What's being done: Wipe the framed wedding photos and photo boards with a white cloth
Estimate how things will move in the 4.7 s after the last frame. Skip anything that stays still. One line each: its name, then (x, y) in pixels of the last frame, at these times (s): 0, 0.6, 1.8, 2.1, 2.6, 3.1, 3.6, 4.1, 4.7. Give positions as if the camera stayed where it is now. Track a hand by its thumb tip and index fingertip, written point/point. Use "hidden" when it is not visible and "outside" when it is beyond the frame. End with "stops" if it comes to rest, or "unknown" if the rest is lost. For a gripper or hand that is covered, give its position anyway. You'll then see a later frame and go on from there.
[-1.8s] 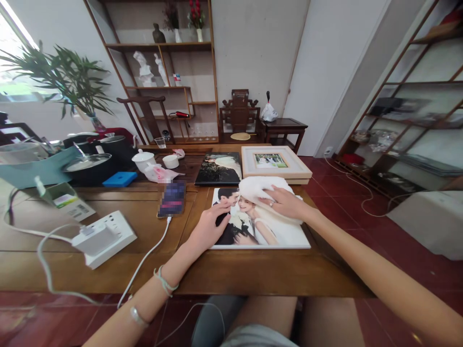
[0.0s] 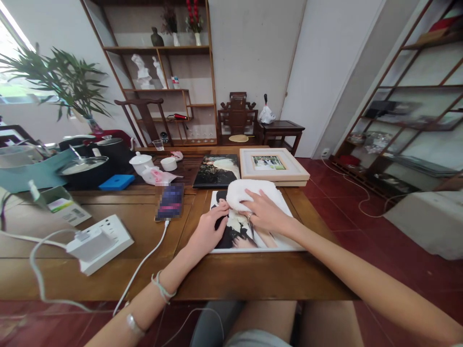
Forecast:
white fluffy cloth: (253, 197) (271, 212) (238, 193) (243, 194) (277, 205) (270, 206) (275, 232) (272, 195) (270, 240)
right hand: (247, 212)/(237, 206) (266, 226)/(254, 220) (229, 196)/(226, 198) (235, 200)/(232, 201) (277, 223)/(267, 219) (272, 219)/(265, 214) (284, 260)/(268, 256) (272, 205)/(266, 200) (280, 276)/(259, 269)

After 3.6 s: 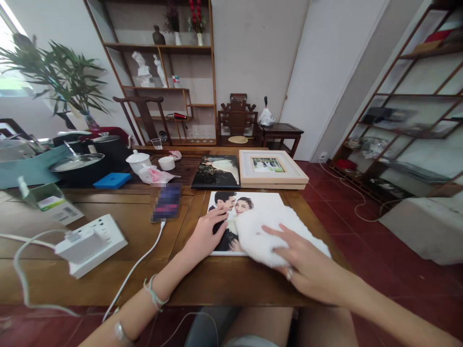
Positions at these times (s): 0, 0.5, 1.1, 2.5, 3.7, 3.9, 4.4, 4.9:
white fluffy cloth: (273, 235) (271, 197) (268, 244) (254, 197) (249, 241) (266, 236) (252, 197) (256, 198)
left hand: (228, 222)/(233, 215) (228, 222)/(233, 218) (227, 223)/(233, 218) (224, 220)/(231, 209) (219, 213)/(225, 202) (228, 222)/(236, 217) stops
right hand: (282, 264)/(266, 260) (270, 208)/(265, 202) (278, 281)/(256, 273) (251, 213)/(239, 212) (257, 278)/(234, 272) (281, 263)/(264, 257) (243, 206)/(241, 213) (254, 209)/(245, 206)

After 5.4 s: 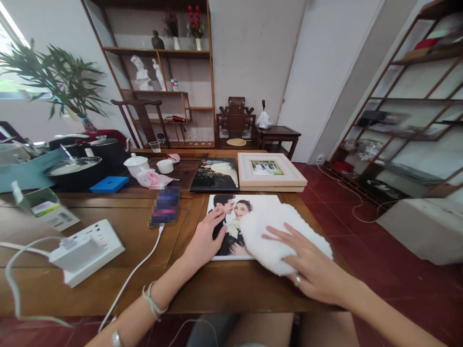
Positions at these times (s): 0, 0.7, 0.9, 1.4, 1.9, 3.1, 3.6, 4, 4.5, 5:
white fluffy cloth: (281, 237) (271, 203) (276, 228) (261, 205) (265, 239) (264, 251) (243, 198) (266, 251) (256, 209) (266, 259)
left hand: (227, 226)/(230, 214) (226, 226)/(229, 216) (226, 226)/(228, 216) (227, 226)/(229, 216) (226, 227)/(229, 216) (226, 227)/(231, 217) (226, 226)/(231, 217) (225, 226)/(230, 217) (220, 219)/(224, 206) (226, 225)/(233, 218)
right hand: (290, 271)/(279, 272) (269, 215)/(262, 213) (285, 256)/(273, 255) (260, 219)/(251, 215) (267, 271)/(252, 264) (269, 287)/(249, 277) (238, 211)/(229, 208) (271, 288)/(252, 281) (245, 222)/(233, 215) (268, 300)/(247, 289)

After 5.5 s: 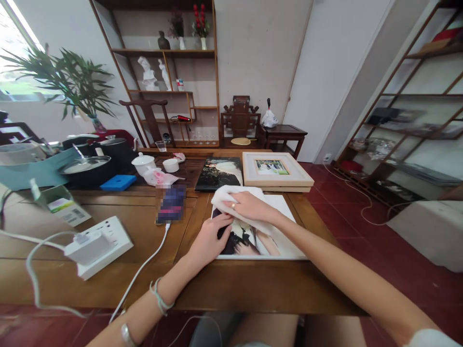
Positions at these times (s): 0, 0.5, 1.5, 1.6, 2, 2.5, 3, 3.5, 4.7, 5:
white fluffy cloth: (237, 200) (269, 204) (276, 201) (276, 205) (285, 250) (275, 201) (288, 238) (272, 204) (273, 253) (265, 225)
left hand: (232, 227)/(241, 222) (232, 226)/(238, 220) (233, 227)/(235, 214) stops
right hand: (225, 202)/(227, 209) (264, 213)/(259, 214) (273, 209)/(265, 209) (274, 218)/(265, 218) (293, 285)/(276, 283) (271, 211)/(264, 209) (286, 261)/(275, 257) (270, 216)/(259, 213) (274, 286)/(259, 279) (262, 247)/(251, 240)

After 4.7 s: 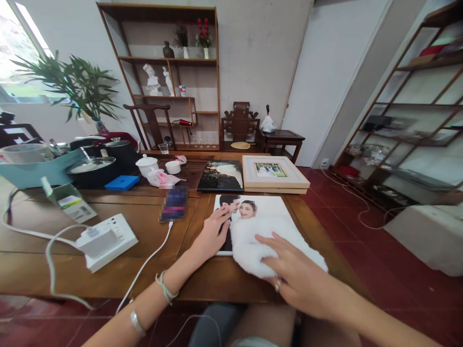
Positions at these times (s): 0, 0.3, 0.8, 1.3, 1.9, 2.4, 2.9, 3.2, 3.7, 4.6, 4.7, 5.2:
white fluffy cloth: (271, 247) (263, 221) (258, 212) (280, 215) (259, 243) (261, 205) (248, 200) (277, 202) (279, 239) (281, 248) (280, 224) (282, 220)
right hand: (271, 276)/(257, 270) (260, 242)/(250, 236) (255, 230)/(243, 226) (276, 229)/(265, 224) (265, 272)/(251, 273) (252, 211)/(248, 216) (247, 209)/(241, 210) (277, 212)/(269, 211) (286, 262)/(279, 259) (290, 274)/(278, 273) (282, 240)/(270, 238) (283, 240)/(269, 236)

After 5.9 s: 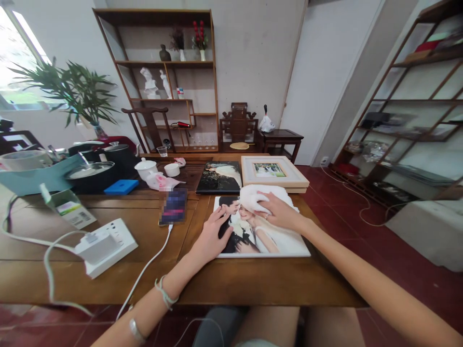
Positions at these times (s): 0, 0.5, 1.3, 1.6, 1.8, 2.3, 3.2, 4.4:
white fluffy cloth: (265, 201) (268, 243) (275, 253) (262, 217) (254, 201) (272, 257) (272, 234) (264, 204)
left hand: (232, 227)/(233, 212) (231, 227)/(233, 212) (232, 227)/(234, 213) (232, 227)/(234, 213) (232, 226)/(234, 212) (230, 225)/(234, 213) (229, 218)/(235, 212) (238, 229)/(238, 214)
right hand: (259, 212)/(252, 208) (280, 278)/(261, 276) (281, 291)/(258, 283) (262, 238)/(246, 230) (252, 215)/(239, 209) (286, 294)/(259, 292) (279, 257)/(262, 254) (262, 207)/(256, 210)

